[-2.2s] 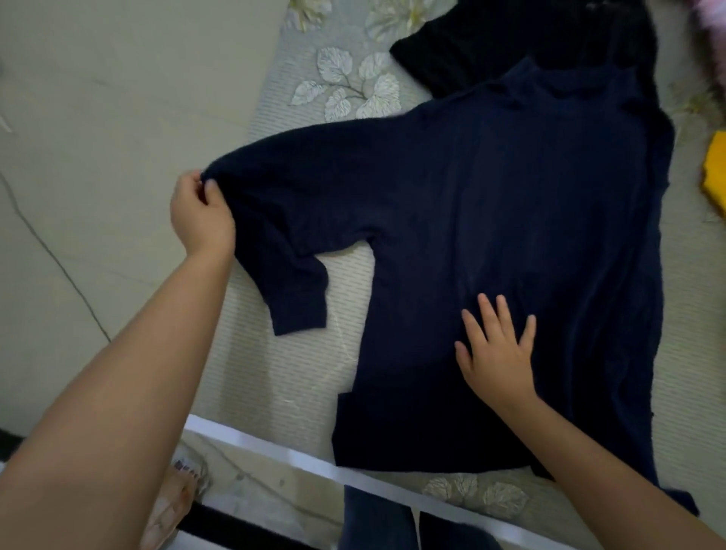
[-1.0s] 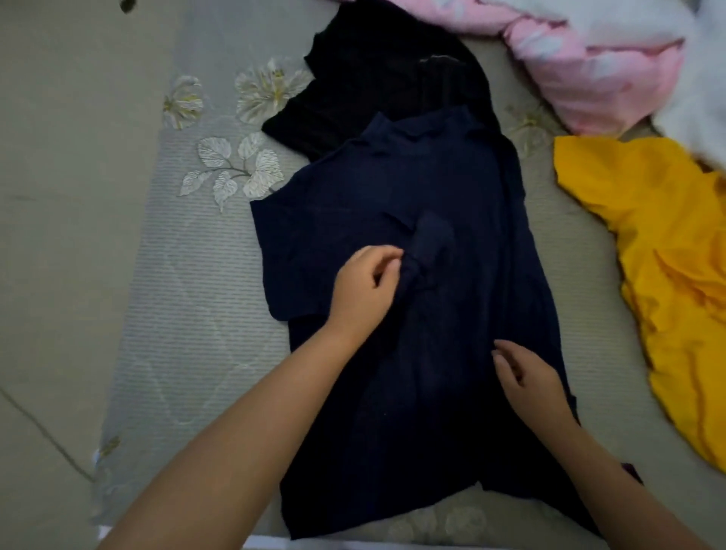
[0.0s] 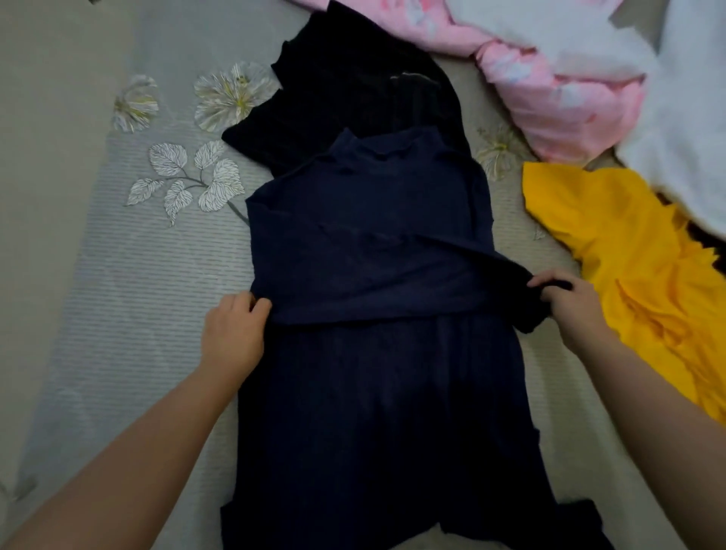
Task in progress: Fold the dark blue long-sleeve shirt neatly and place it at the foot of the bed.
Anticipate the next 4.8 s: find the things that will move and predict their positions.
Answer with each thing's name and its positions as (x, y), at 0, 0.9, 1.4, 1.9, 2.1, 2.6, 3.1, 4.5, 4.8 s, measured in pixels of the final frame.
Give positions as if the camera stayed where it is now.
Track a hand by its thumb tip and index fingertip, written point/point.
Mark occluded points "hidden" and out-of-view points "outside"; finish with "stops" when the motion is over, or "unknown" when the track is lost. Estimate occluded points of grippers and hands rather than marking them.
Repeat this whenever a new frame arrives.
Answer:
dark blue long-sleeve shirt: (380, 335) (377, 311) (378, 306) (380, 292) (410, 300) (436, 280) (429, 275) (373, 304) (373, 308)
left hand: (240, 338)/(254, 317) (230, 196)/(234, 197) (339, 235)/(345, 204) (431, 302)/(444, 257) (439, 305)/(464, 263) (500, 297)/(514, 262) (514, 288)/(506, 252) (240, 207)/(252, 223) (225, 207)/(242, 221)
right hand: (542, 298)/(526, 289) (518, 261)/(512, 248) (515, 265)/(523, 265) (562, 432)/(569, 416) (719, 375)/(713, 367) outside outside (480, 304)/(486, 266) (512, 296)/(510, 282)

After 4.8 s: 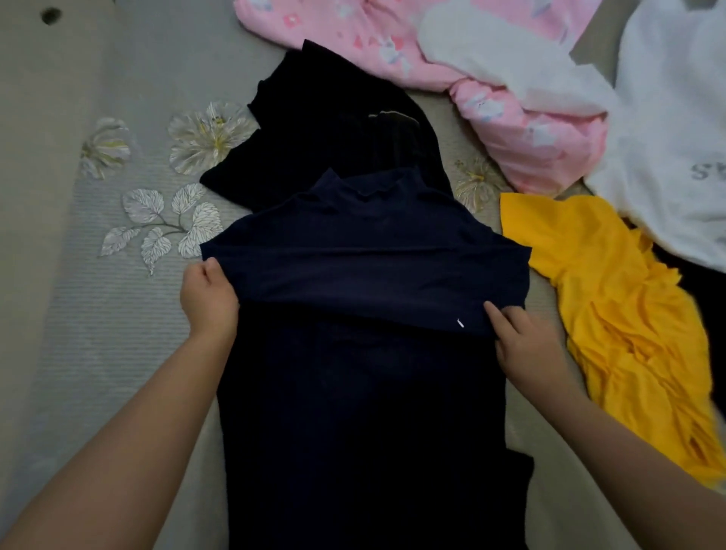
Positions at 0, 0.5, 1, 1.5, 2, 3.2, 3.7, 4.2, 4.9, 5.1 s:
dark blue long-sleeve shirt: (365, 352) (376, 361) (374, 360) (380, 401) (402, 514) (382, 411) (382, 399) (381, 376) (387, 335) (380, 299)
left hand: (208, 256)/(226, 271) (304, 395)/(287, 369) outside outside outside outside/(236, 531) outside/(276, 512) (308, 482)/(314, 460) (227, 276)/(237, 262) (249, 186)/(260, 167)
right hand: (500, 332)/(497, 315) (479, 392)/(475, 347) (489, 531)/(502, 485) outside/(505, 504) outside outside (478, 525)/(483, 502) (511, 527)/(509, 477) (570, 280)/(556, 268) (544, 211)/(535, 201)

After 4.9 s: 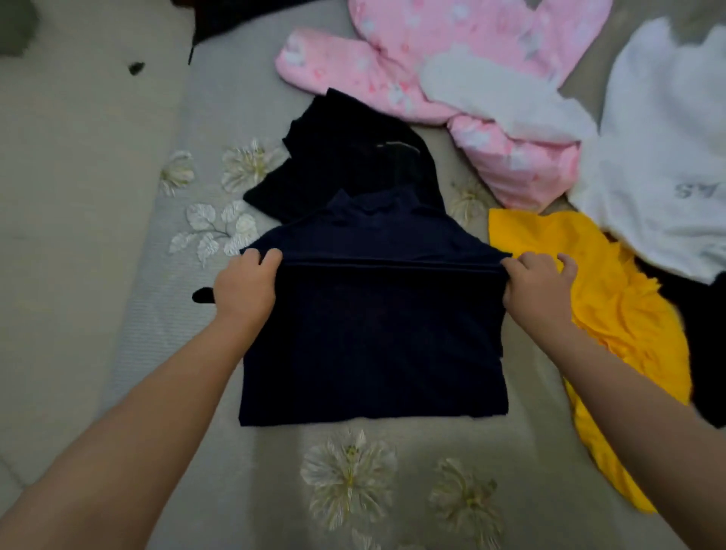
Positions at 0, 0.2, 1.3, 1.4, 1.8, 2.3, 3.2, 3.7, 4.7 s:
dark blue long-sleeve shirt: (374, 318) (373, 288) (391, 275) (395, 280) (395, 298) (390, 427) (446, 487) (430, 502) (279, 450)
left hand: (257, 268)/(265, 259) (277, 205)/(286, 191) (370, 297)/(351, 273) (378, 345)/(345, 316) (297, 372)/(314, 339) (262, 514)/(295, 469) (484, 413)/(528, 391) (467, 396)/(479, 396) (214, 418)/(245, 413)
right hand: (524, 280)/(515, 270) (510, 225)/(506, 217) (430, 271)/(434, 254) (472, 298)/(480, 289) (515, 372)/(509, 396) (531, 501)/outside (497, 505)/(501, 511) (482, 533)/(487, 534) (203, 529)/(236, 512)

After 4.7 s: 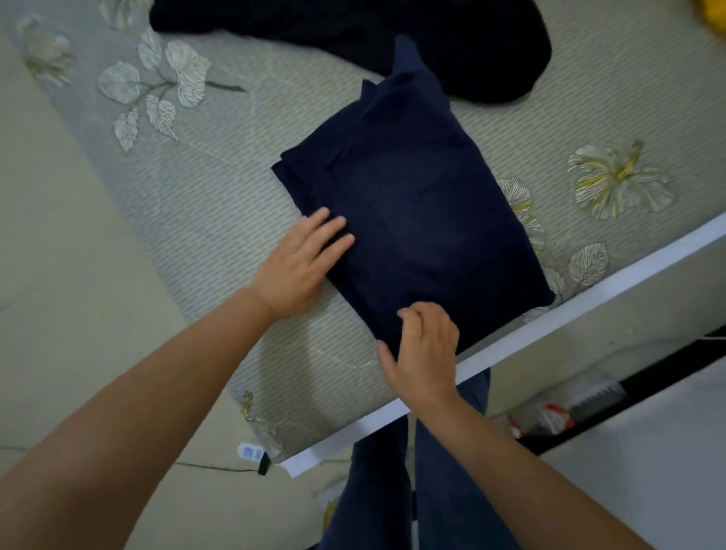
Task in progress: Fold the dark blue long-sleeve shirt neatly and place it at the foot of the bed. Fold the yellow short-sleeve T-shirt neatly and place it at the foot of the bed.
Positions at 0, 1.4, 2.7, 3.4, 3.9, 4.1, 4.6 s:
dark blue long-sleeve shirt: (414, 215) outside outside outside outside stops
yellow short-sleeve T-shirt: (714, 14) (714, 14) (714, 14) (714, 14) (714, 14) (714, 14) outside
left hand: (316, 260)/(342, 239) outside unknown
right hand: (381, 355)/(402, 319) outside unknown

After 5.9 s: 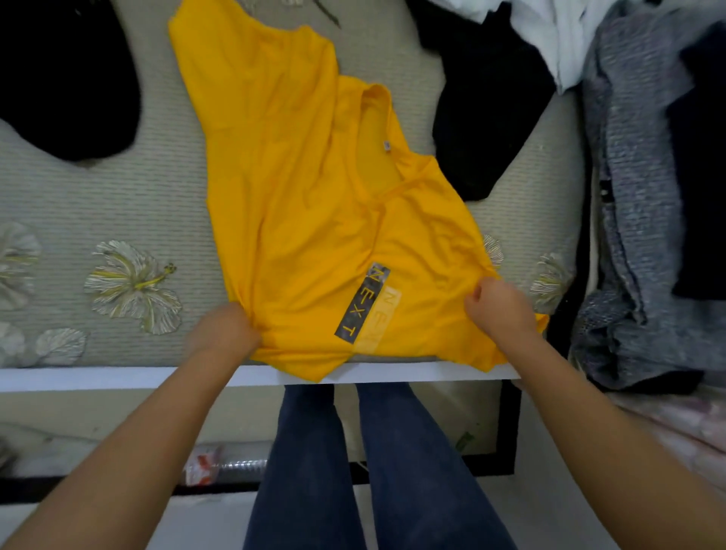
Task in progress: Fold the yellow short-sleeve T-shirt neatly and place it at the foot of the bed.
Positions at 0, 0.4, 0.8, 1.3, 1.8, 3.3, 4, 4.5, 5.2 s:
yellow short-sleeve T-shirt: (335, 227) (344, 227) (396, 248) (421, 225) (423, 217) hidden (96, 197) (119, 100) (178, 119)
left hand: (244, 328)/(239, 335) (294, 229)/(288, 194) (398, 171)/(421, 156) (435, 127)/(425, 131) outside unknown
right hand: (475, 292)/(481, 300) (447, 224)/(444, 219) (479, 355)/(498, 351) (506, 276)/(517, 294) (657, 167)/(618, 185) unknown

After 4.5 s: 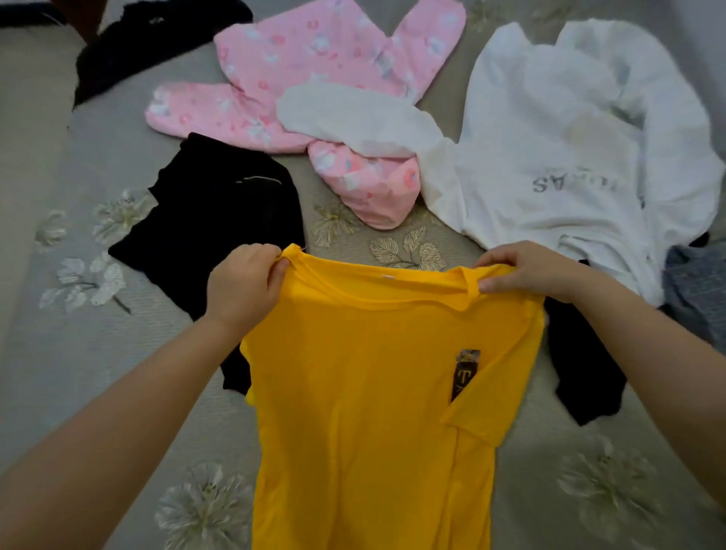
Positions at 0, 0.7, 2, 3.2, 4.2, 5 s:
yellow short-sleeve T-shirt: (374, 425) (369, 400) (412, 373) (410, 405) (387, 402) (383, 409)
left hand: (282, 260)/(273, 265) (382, 342)/(371, 316) (484, 327)/(475, 300) (460, 316)/(454, 320) (310, 342)/(299, 322) (261, 353)/(264, 349)
right hand: (471, 289)/(466, 273) (448, 348)/(463, 332) (586, 331)/(583, 340) (513, 389)/(522, 371) (475, 405)/(482, 405) (356, 370)/(369, 344)

